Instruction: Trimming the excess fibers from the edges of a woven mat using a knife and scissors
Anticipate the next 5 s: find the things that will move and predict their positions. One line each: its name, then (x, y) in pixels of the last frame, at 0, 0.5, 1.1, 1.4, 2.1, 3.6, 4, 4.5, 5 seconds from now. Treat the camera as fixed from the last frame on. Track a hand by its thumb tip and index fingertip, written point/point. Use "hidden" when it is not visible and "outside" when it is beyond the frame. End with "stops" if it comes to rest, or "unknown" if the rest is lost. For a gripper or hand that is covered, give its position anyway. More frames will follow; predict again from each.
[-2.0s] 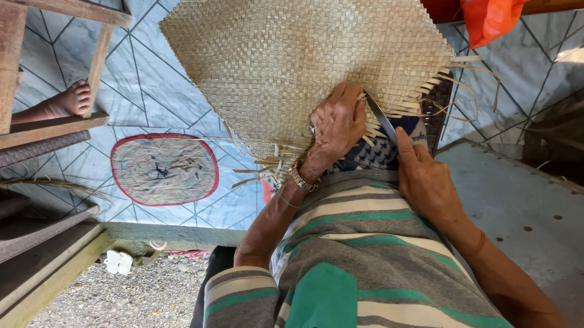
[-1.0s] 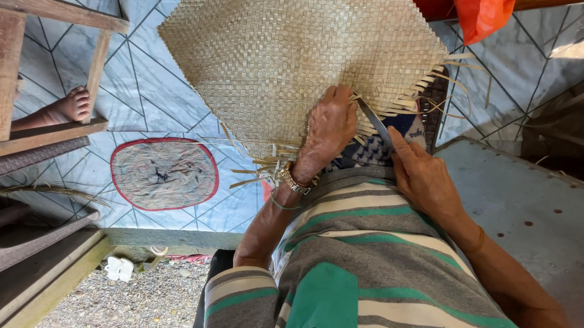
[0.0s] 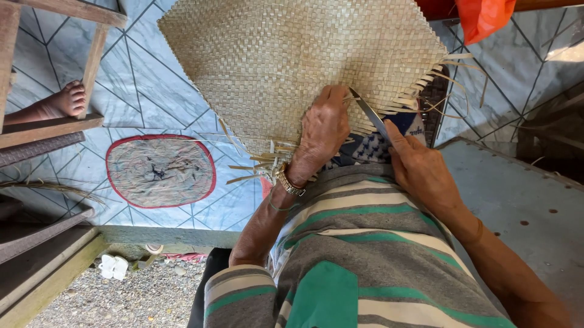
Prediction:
woven straw mat: (297, 55) (298, 54) (298, 52) (302, 55) (321, 42) (315, 40) (315, 39) (311, 39) (308, 33)
knife with purple handle: (380, 126) (380, 133) (376, 129) (376, 130) (428, 90) (404, 102) (405, 105) (398, 103) (417, 93)
left hand: (345, 101)/(346, 95) (347, 106)/(344, 101) (347, 102)/(350, 99) (345, 102)/(350, 96) (382, 78)/(382, 66) (379, 77)/(379, 74) (372, 74)/(373, 76) (365, 80)/(365, 81) (370, 87)/(368, 62)
right hand: (394, 150)/(384, 118) (394, 156)/(383, 125) (391, 148)/(376, 117) (389, 148)/(377, 117) (440, 124)/(440, 90) (416, 119)/(405, 89) (417, 125)/(408, 93) (415, 124)/(400, 94) (427, 113)/(422, 87)

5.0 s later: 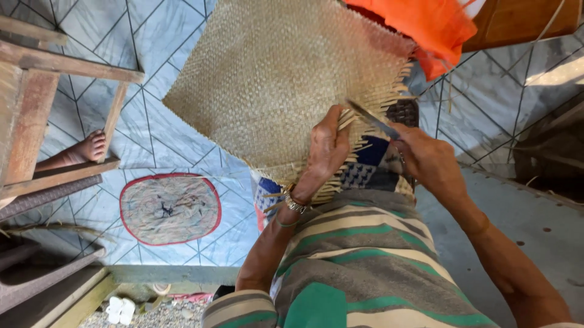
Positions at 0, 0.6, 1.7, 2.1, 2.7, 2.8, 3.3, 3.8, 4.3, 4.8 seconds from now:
woven straw mat: (287, 80) (293, 74) (293, 74) (286, 87) (275, 84) stops
knife with purple handle: (383, 128) (450, 3) outside (485, 42) (352, 138) (352, 137) (349, 136) (346, 136) (347, 141) (347, 142)
orange bag: (427, 23) outside outside (412, 36) stops
left hand: (342, 124)/(339, 103) (418, 41)/(423, 44) (446, 42)/(454, 14) (348, 117)/(343, 107) (335, 135)/(325, 131) (334, 131)/(324, 129) (329, 127)/(323, 128) (324, 125)/(325, 128) (319, 130)/(319, 133) (322, 132)/(321, 132)
right hand: (394, 145)/(387, 123) (456, 23)/(468, 17) outside/(507, 4) (475, 69)/(481, 36) (368, 158)/(356, 130) (369, 158)/(357, 128) (368, 159)/(354, 133) (374, 158)/(347, 130) (371, 162)/(350, 137) (371, 165)/(346, 138)

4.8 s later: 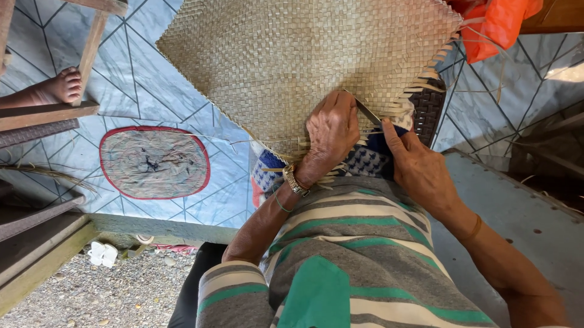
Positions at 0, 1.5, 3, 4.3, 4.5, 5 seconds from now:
woven straw mat: (305, 52) (308, 49) (337, 20) (312, 46) stops
knife with purple handle: (379, 123) (383, 134) outside (382, 135) stops
orange bag: (496, 21) (496, 21) outside (508, 19) stops
left hand: (353, 110)/(352, 109) (351, 110)/(350, 112) (486, 24)/outside (350, 113)/(347, 116) stops
right hand: (400, 150)/(381, 118) (406, 158)/(386, 130) outside (397, 161)/(386, 131) stops

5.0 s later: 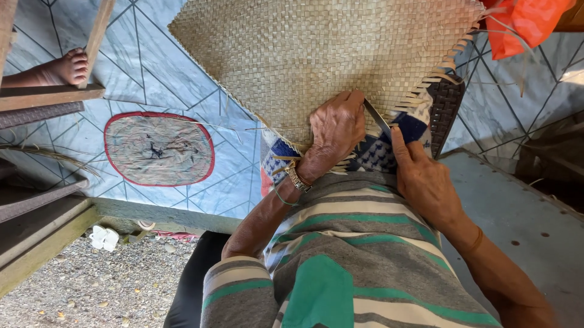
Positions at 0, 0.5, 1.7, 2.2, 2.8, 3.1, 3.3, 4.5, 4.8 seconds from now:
woven straw mat: (323, 38) (323, 36) (344, 25) stops
knife with purple handle: (387, 130) (383, 123) (417, 95) (413, 95) (413, 94) (413, 98) stops
left hand: (357, 105)/(358, 108) (359, 104)/(360, 109) (389, 86)/(392, 79) (388, 85)/(390, 82) (388, 79)/(387, 84) (383, 88)/(385, 85) (382, 87)/(384, 84) (381, 87)/(386, 83) (387, 87)/(386, 86)
right hand: (404, 159)/(391, 126) (405, 151)/(387, 118) (441, 123)/(431, 88) (437, 131)/(426, 91) (439, 119)/(422, 85) (439, 130)/(428, 92) (438, 128)/(427, 92) (438, 131)/(432, 95) (437, 133)/(430, 98)

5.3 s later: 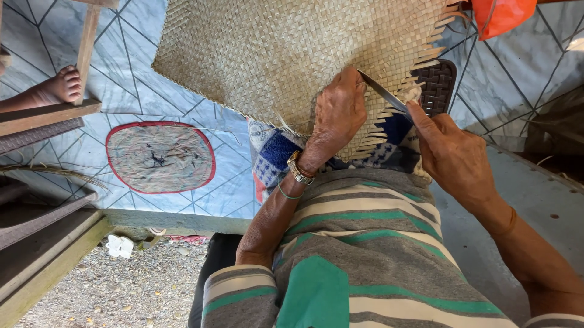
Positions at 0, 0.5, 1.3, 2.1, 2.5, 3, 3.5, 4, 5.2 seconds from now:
woven straw mat: (307, 36) (306, 34) (307, 35) (304, 38) (303, 38) (308, 33) (332, 21) (332, 21) (296, 43)
knife with purple handle: (395, 102) (395, 104) (396, 102) (393, 107) (393, 109) (407, 115) outside outside (372, 114)
orange bag: (504, 15) (504, 15) (504, 15) (504, 15) (504, 15) (504, 15) outside outside (487, 21)
left hand: (360, 87)/(358, 86) (354, 89)/(358, 88) (362, 93)/(362, 84) (359, 97)/(361, 92) (360, 93)/(358, 92) (365, 96)/(369, 91) outside outside (361, 107)/(346, 104)
right hand: (423, 134)/(411, 100) (418, 139)/(407, 100) (424, 131)/(413, 97) (425, 135)/(410, 101) (423, 141)/(406, 106) (434, 134)/(415, 105) outside outside (392, 142)/(381, 115)

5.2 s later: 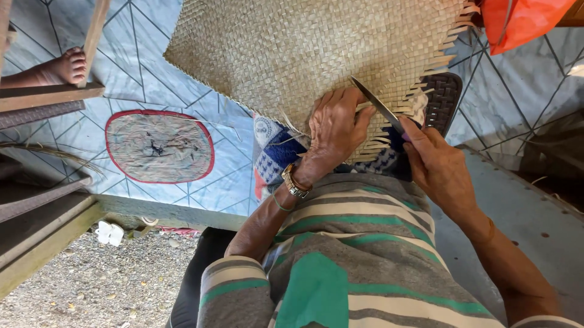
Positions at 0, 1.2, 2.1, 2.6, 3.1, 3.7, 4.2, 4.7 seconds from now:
knife with purple handle: (389, 115) (384, 110) (390, 119) (387, 117) (394, 122) (392, 122) (395, 122) (396, 125)
left hand: (377, 108)/(362, 104) (374, 102)/(377, 104) (363, 104)/(363, 102) (363, 105)/(362, 111) (356, 104)/(355, 107) (350, 111)/(356, 106) (359, 107)/(360, 102) (356, 110)/(359, 104)
right hand: (405, 144)/(398, 116) (411, 137)/(390, 108) (412, 154)/(405, 117) (408, 148)/(400, 114) (416, 152)/(408, 120) (415, 154)/(407, 119) (417, 154)/(410, 121) (419, 154)/(411, 122)

